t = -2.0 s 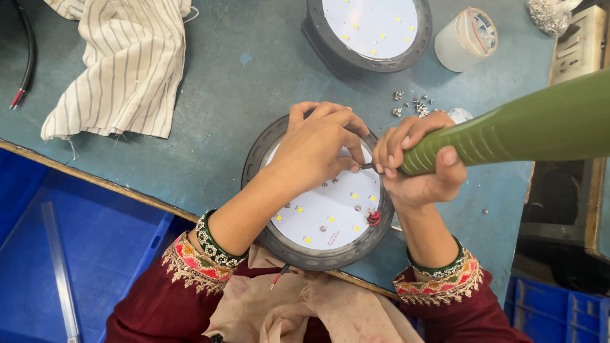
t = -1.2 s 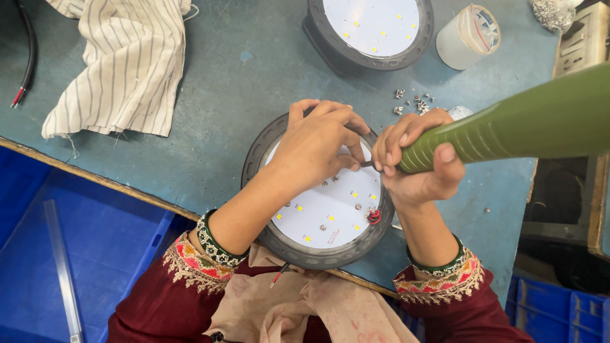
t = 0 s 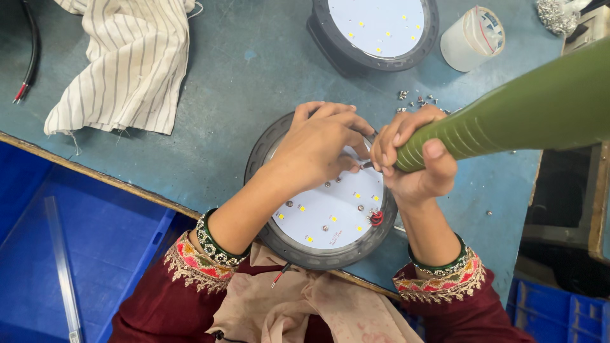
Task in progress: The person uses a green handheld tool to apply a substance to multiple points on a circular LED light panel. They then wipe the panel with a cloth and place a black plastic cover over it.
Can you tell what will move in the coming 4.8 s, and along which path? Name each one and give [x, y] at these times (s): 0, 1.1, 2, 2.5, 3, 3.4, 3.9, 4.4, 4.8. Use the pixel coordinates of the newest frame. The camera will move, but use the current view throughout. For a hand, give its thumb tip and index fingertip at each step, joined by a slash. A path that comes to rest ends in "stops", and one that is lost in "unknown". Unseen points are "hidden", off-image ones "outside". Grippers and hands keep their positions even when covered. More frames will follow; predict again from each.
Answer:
green electric screwdriver: [500, 119] [509, 125] [543, 141] [487, 154] [490, 148] [524, 136] [491, 143] [487, 147] [487, 153]
left hand: [353, 173]/[362, 161] [354, 171]/[362, 160] [328, 114]/[334, 103] [321, 117]/[325, 113] stops
right hand: [432, 145]/[402, 144] [423, 151]/[401, 143] [436, 161]/[411, 150] [432, 168]/[405, 158] [425, 167]/[400, 156] [425, 165]/[399, 155] [427, 164]/[401, 156] [432, 166]/[404, 156] [432, 169]/[404, 161]

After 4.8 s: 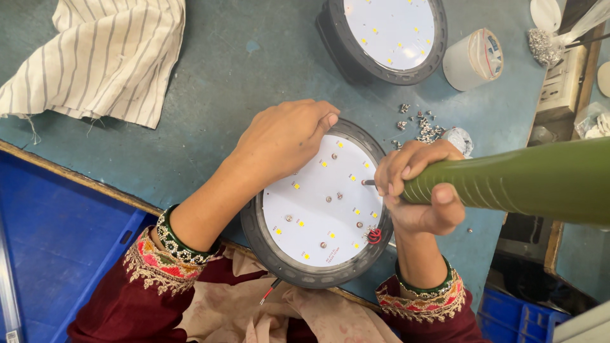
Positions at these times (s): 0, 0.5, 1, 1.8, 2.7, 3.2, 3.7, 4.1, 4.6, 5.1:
green electric screwdriver: [500, 181] [498, 186] [488, 183] [484, 184] [503, 169] [542, 144] [546, 150] [559, 162] outside outside
left hand: [329, 116]/[332, 116] [329, 117]/[332, 118] [327, 115]/[330, 118] [326, 116]/[332, 117] [329, 113]/[328, 115] [337, 132]/[339, 105] [340, 183]/[345, 176] [340, 188]/[343, 179] [390, 186]/[384, 175] [404, 169]/[407, 161]
right hand: [445, 191]/[411, 176] [446, 194]/[412, 179] [452, 192]/[416, 178] [458, 193]/[417, 180] [450, 183]/[414, 171] [470, 162]/[427, 156] [472, 164]/[432, 157] [496, 174]/[450, 163] outside outside

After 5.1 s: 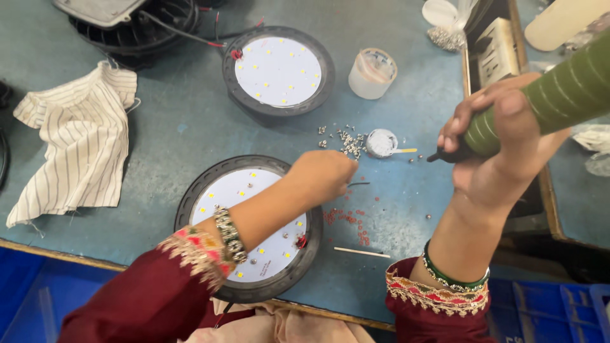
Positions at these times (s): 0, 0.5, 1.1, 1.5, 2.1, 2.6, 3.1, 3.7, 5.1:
green electric screwdriver: [539, 107] [540, 129] [438, 180] [323, 214] [210, 179] [204, 188] [209, 190] [209, 187] [190, 198]
round LED light panel in black housing: [249, 228] [249, 228] [249, 228] [245, 227] [242, 228] [235, 232] [209, 240] [209, 240] [232, 230]
left hand: [342, 187]/[342, 180] [344, 171]/[344, 161] [223, 173]/[229, 152] [216, 183]/[227, 160] [214, 183]/[226, 161] [207, 185]/[211, 160] [212, 269]/[206, 255] [212, 268]/[215, 252] [192, 204]/[196, 186]
right hand: [510, 111]/[489, 123] [540, 112]/[528, 109] [479, 173]/[461, 177] [330, 218]/[318, 213] [192, 204]/[203, 207] [189, 210]/[198, 211] [190, 215]/[198, 212] [197, 208]/[207, 210] [164, 233]/[186, 226]

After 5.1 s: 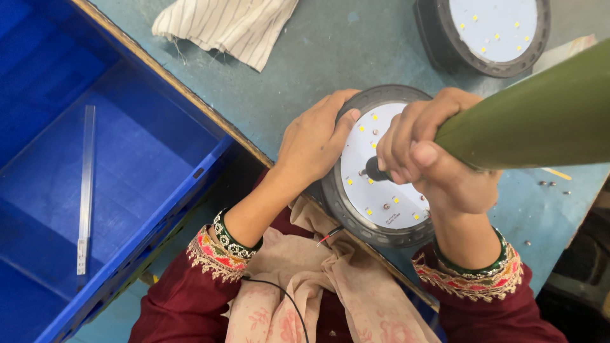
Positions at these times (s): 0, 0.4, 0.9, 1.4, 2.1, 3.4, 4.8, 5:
green electric screwdriver: [496, 131] [481, 127] [488, 119] [486, 111] [529, 146] outside [558, 269] [561, 269]
round LED light panel in black housing: [393, 166] [387, 164] [388, 167] [388, 166] [391, 169] [389, 174] [383, 178] [383, 178]
left hand: [352, 112]/[355, 94] [343, 105]/[353, 91] [341, 107]/[353, 96] [342, 107]/[352, 95] [344, 107]/[356, 96] [327, 184]/[326, 165] [407, 221]/[408, 211] [407, 221]/[407, 213]
right hand: [420, 149]/[428, 152] [402, 142]/[413, 146] [415, 131]/[424, 140] [407, 130]/[417, 142] [429, 150]/[436, 161] outside outside/[596, 277] outside/[595, 278]

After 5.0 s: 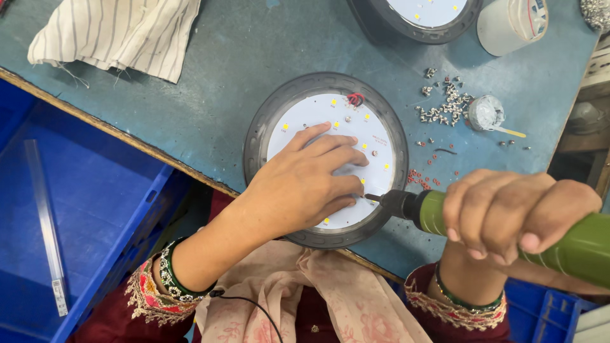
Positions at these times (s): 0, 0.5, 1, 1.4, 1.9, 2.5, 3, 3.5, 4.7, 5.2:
green electric screwdriver: [505, 229] [496, 225] [494, 232] [492, 236] [546, 259] [563, 280] [523, 261] [501, 255] [497, 247] [497, 250]
left hand: [353, 203]/[352, 194] [351, 203]/[354, 184] [350, 203]/[354, 185] [349, 204]/[355, 185] [345, 204]/[350, 188] [359, 193]/[357, 185] [344, 195]/[340, 184] [348, 188]/[351, 186] [357, 196]/[356, 188] [363, 194]/[367, 185]
right hand: outside/[537, 233] outside/[524, 216] outside/[511, 223] [596, 330]/[498, 227] outside/[541, 243] outside/[536, 272] [592, 331]/[526, 256] [554, 321]/[505, 246] [547, 313]/[494, 240] [546, 314]/[493, 239]

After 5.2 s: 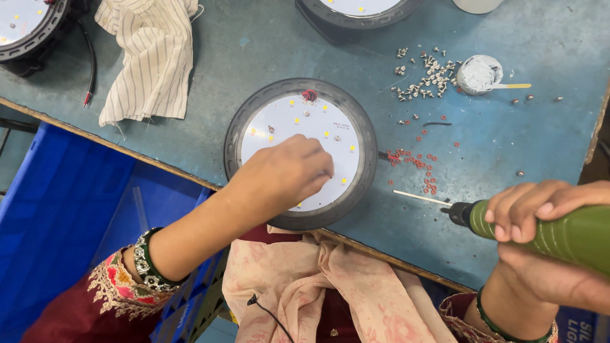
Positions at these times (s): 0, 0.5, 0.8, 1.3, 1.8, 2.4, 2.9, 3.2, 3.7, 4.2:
green electric screwdriver: [543, 231] [538, 232] [539, 233] [539, 231] [537, 231] [500, 215] [454, 194] [445, 196] [434, 191] [434, 182]
left hand: [324, 181]/[323, 173] [317, 179]/[324, 173] [321, 188]/[326, 180] [323, 183]/[323, 176] [326, 183]/[328, 177] [324, 183]/[321, 177] [320, 183]/[320, 178] [322, 181]/[321, 179] [315, 183]/[321, 177] [311, 181]/[316, 172]
right hand: outside/[545, 219] outside/[539, 219] outside/[541, 220] outside/[542, 220] outside/[540, 218] outside/[502, 216] outside/[470, 193] [568, 276]/[463, 187] [521, 224]/[459, 173] [497, 184]/[469, 183]

